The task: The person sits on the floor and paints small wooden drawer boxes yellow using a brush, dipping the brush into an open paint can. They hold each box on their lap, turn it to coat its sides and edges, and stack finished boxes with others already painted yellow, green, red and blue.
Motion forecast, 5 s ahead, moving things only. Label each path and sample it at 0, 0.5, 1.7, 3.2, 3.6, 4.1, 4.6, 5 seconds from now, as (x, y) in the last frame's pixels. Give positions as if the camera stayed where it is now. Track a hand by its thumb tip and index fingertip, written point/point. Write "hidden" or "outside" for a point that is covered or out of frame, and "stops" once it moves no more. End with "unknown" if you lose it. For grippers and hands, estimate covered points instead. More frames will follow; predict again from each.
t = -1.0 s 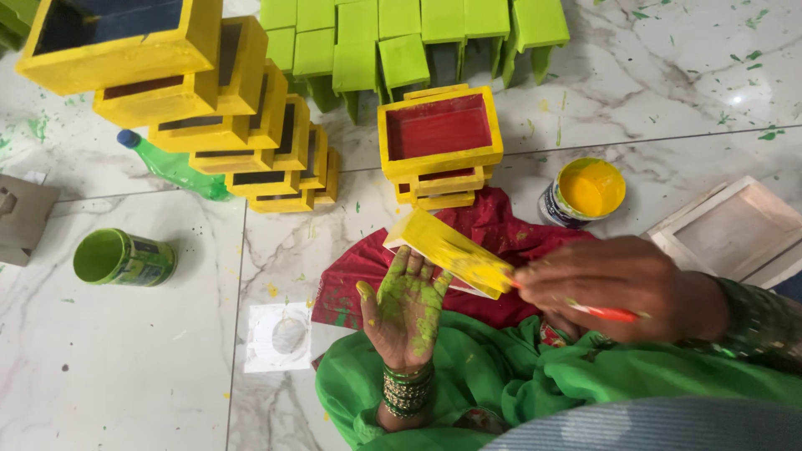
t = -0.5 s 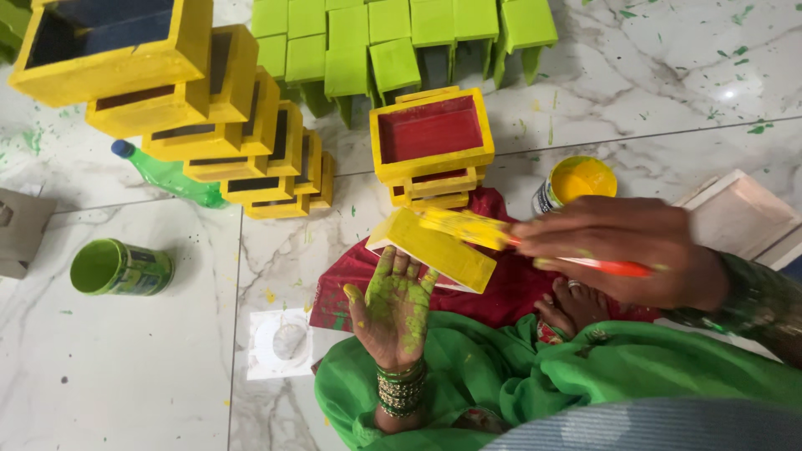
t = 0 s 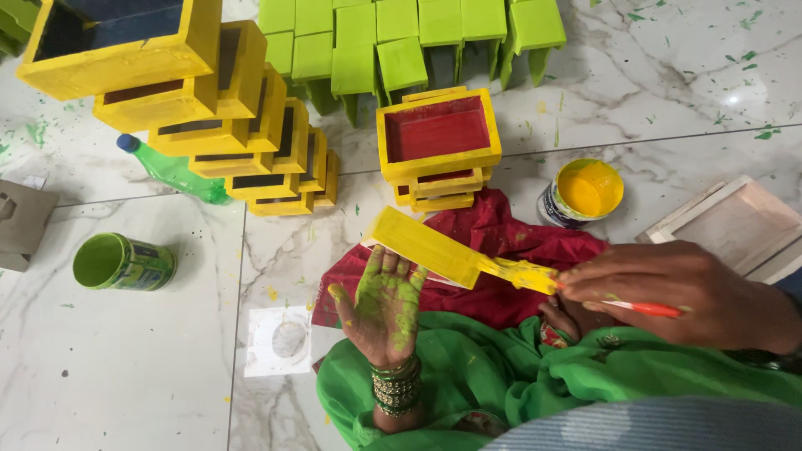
yellow wooden box with red interior and unpainted rim: (424, 249) (418, 248) (398, 253) (374, 170) (385, 71) (417, 73) (443, 98) (444, 101)
paintbrush with orange handle: (576, 291) (553, 294) (636, 295) (746, 275) (782, 250) (779, 237) (770, 241) (768, 238)
left hand: (329, 290)/(381, 243) (324, 293)/(377, 240) (373, 258)/(379, 239) (373, 216)/(366, 191) (398, 100)/(398, 79) (440, 98)/(455, 81) (478, 143)/(494, 123) (485, 145)/(497, 129)
right hand: (597, 314)/(571, 289) (582, 310)/(551, 298) (654, 321)/(638, 289) (758, 302)/(753, 271) outside/(794, 246) outside/(792, 232) (793, 269)/(783, 237) (785, 270)/(776, 234)

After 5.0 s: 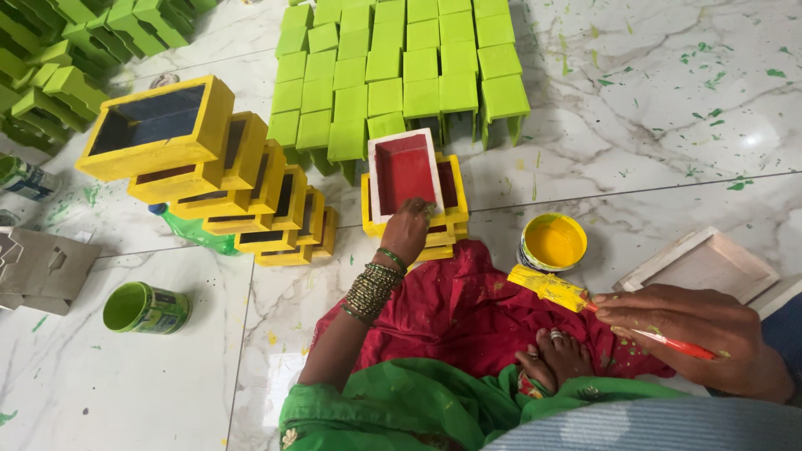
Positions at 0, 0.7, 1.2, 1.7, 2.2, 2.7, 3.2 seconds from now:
yellow wooden box with red interior and unpainted rim: (405, 175) (407, 175) (389, 183) stops
paintbrush with orange handle: (606, 312) (606, 311) (593, 302) (568, 236) (544, 231) (538, 228) (529, 235)
left hand: (424, 219)/(435, 205) (428, 220)/(437, 205) (416, 228)/(419, 199) (355, 279)/(337, 260) (371, 284)/(360, 271) (360, 282)/(351, 263) (365, 283)/(356, 265)
right hand: (623, 340)/(609, 310) (623, 337)/(608, 311) (610, 323)/(593, 299) (571, 242)/(570, 229) (539, 232)/(541, 229) (530, 230)/(535, 227) (522, 239)/(524, 237)

